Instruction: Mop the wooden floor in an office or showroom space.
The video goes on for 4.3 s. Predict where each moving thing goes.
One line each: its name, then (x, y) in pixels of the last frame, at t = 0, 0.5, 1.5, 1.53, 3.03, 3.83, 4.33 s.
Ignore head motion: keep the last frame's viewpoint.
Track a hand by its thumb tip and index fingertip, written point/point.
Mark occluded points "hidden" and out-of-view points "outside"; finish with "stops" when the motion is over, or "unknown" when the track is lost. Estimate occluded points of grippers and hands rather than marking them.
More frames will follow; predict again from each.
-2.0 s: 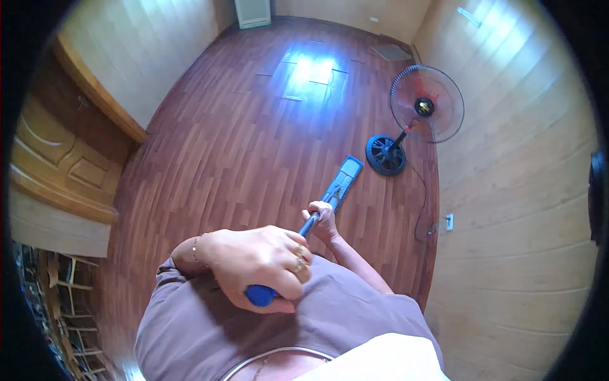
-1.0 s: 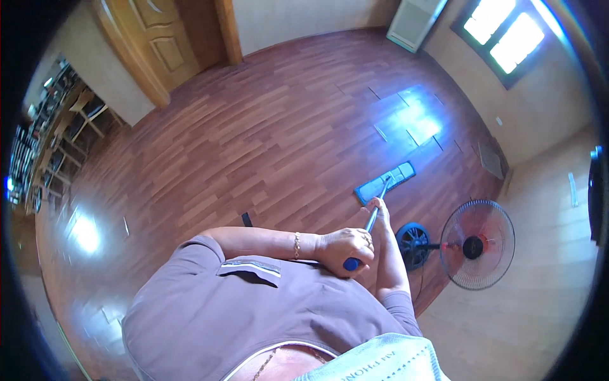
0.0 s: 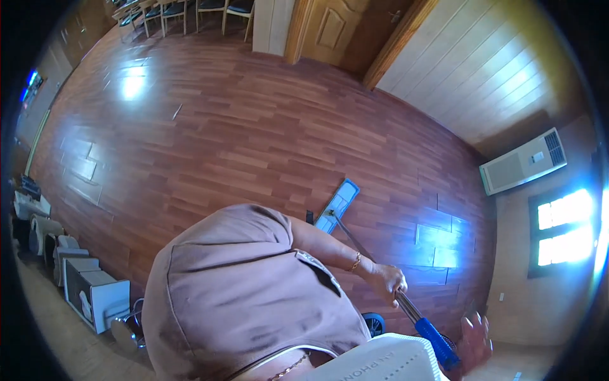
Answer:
blue flat mop with metal handle: (366, 255) (363, 268) (188, 199) (183, 208) (358, 224) (226, 182) (168, 239)
left hand: (392, 308)/(391, 295) (375, 290)/(374, 287) (222, 202)/(212, 210) (216, 207)/(207, 214) (374, 256)/(376, 249) (245, 182)/(241, 180) (187, 227)/(185, 227)
right hand: (416, 319)/(420, 313) (431, 356)/(439, 348) (282, 211)/(259, 199) (271, 212)/(250, 202) (415, 280)/(417, 273) (285, 224)/(282, 213) (212, 224)/(210, 225)

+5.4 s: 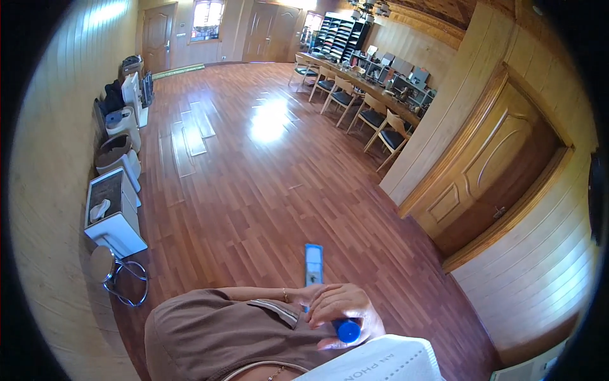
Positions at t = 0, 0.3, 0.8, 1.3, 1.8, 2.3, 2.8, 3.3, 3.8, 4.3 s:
blue flat mop with metal handle: (317, 291) (316, 290) (300, 289) (356, 333) outside (358, 346) (359, 299) (347, 230) (270, 210) (246, 221)
left hand: (330, 302)/(334, 300) (305, 289)/(319, 271) (268, 275)/(258, 265) (345, 338)/(353, 329) (371, 380)/(380, 379) (368, 329)/(369, 327) (358, 262)/(357, 259) (351, 214)/(351, 211) (284, 211)/(278, 209) (214, 222)/(205, 224)
right hand: (319, 350)/(317, 326) (302, 300)/(300, 285) (286, 295)/(296, 293) (335, 335)/(339, 336) outside (360, 355)/(362, 357) (348, 315)/(351, 318) (337, 240)/(338, 239) (255, 233)/(256, 226) (237, 240)/(239, 237)

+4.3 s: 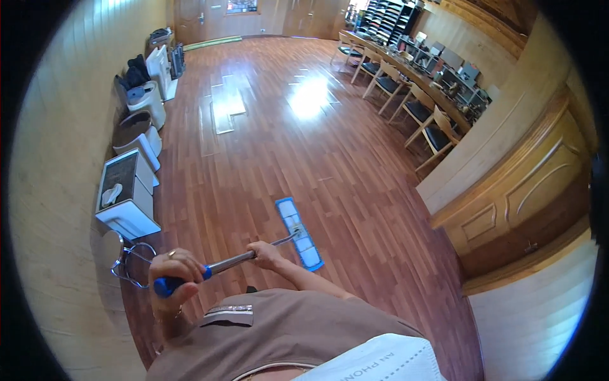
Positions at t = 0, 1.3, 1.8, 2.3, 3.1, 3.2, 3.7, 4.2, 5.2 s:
blue flat mop with metal handle: (257, 252) (410, 321) (408, 259) (377, 215) (374, 212) (370, 212) (315, 206) (248, 224) (375, 229)
left hand: (201, 291)/(194, 284) (414, 309)/(417, 306) (411, 272)/(413, 267) (419, 250)/(422, 241) (377, 237)/(374, 234) (375, 235)/(373, 234) (332, 222)/(331, 220) (264, 230)/(261, 232) (390, 259)/(390, 258)
right hand: (250, 257)/(252, 254) (401, 321)/(403, 321) (392, 258)/(396, 258) (368, 223)/(368, 225) (455, 230)/(446, 240) (453, 231)/(446, 240) (425, 207)/(417, 214) (334, 198)/(341, 211) (447, 277)/(444, 259)

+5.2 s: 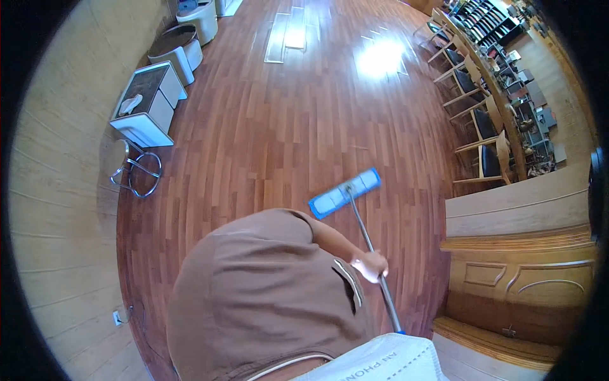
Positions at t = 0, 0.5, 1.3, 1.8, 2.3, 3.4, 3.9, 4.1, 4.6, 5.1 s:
blue flat mop with metal handle: (371, 250) (372, 235) (246, 135) (233, 141) (287, 157) (324, 167) (364, 271) (347, 295) (373, 280) (408, 248)
left hand: (375, 280)/(376, 278) (370, 260)/(372, 257) (261, 151)/(263, 149) (255, 153)/(247, 153) (309, 176)/(300, 171) (272, 148)/(274, 125) (380, 245)/(381, 251) (371, 281)/(366, 284) (416, 269)/(408, 270) (431, 221)/(428, 222)
right hand: (400, 367)/(413, 345) (397, 342)/(396, 332) (289, 179)/(290, 179) (284, 171)/(282, 172) (265, 216)/(279, 206) (308, 171)/(313, 178) (352, 267)/(352, 272) (347, 286)/(345, 292) (353, 288)/(350, 293) (387, 249)/(390, 253)

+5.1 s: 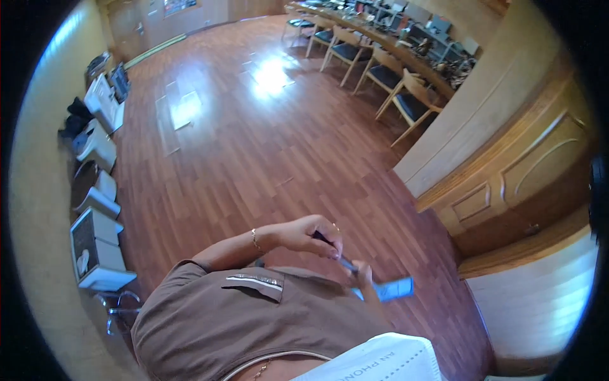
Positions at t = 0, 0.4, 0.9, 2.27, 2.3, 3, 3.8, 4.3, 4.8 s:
blue flat mop with metal handle: (354, 270) (293, 213) (231, 164) (368, 140) (367, 133) (330, 102) (257, 123) (297, 100) (350, 106)
left hand: (335, 256)/(335, 257) (263, 240)/(264, 237) (238, 197)/(228, 179) (359, 95)/(356, 97) (357, 86)/(355, 89) (338, 80)/(333, 84) (328, 93)/(316, 89) (332, 87)/(322, 79) (359, 86)/(356, 87)
right hand: (348, 271)/(353, 272) (284, 221)/(293, 220) (227, 191)/(231, 188) (360, 168)/(363, 171) (357, 162)/(360, 164) (319, 125)/(319, 123) (254, 172)/(252, 169) (288, 134)/(288, 131) (342, 126)/(343, 128)

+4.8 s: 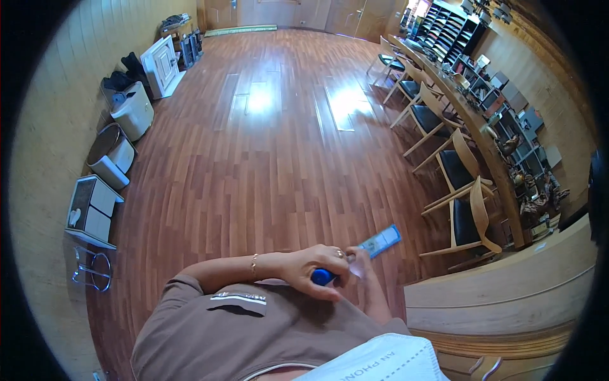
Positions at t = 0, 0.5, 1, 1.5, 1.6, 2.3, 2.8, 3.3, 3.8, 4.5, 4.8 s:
blue flat mop with metal handle: (350, 259) (341, 243) (265, 230) (260, 243) (268, 239) (196, 316) outside outside (170, 380) (132, 350) (123, 377)
left hand: (335, 300)/(338, 286) (329, 264)/(330, 260) (303, 288)/(278, 275) (301, 245)/(288, 240) (302, 242)/(289, 238) (240, 290)/(233, 290) (202, 374)/(199, 378) outside (186, 348)/(186, 350) (169, 326)/(167, 323) (146, 354)/(145, 354)
right hand: (345, 255)/(345, 256) (334, 235)/(340, 229) (287, 216)/(283, 212) (327, 207)/(319, 184) (375, 239)/(365, 197) outside/(228, 365) outside outside (138, 379)/(152, 372) outside unknown

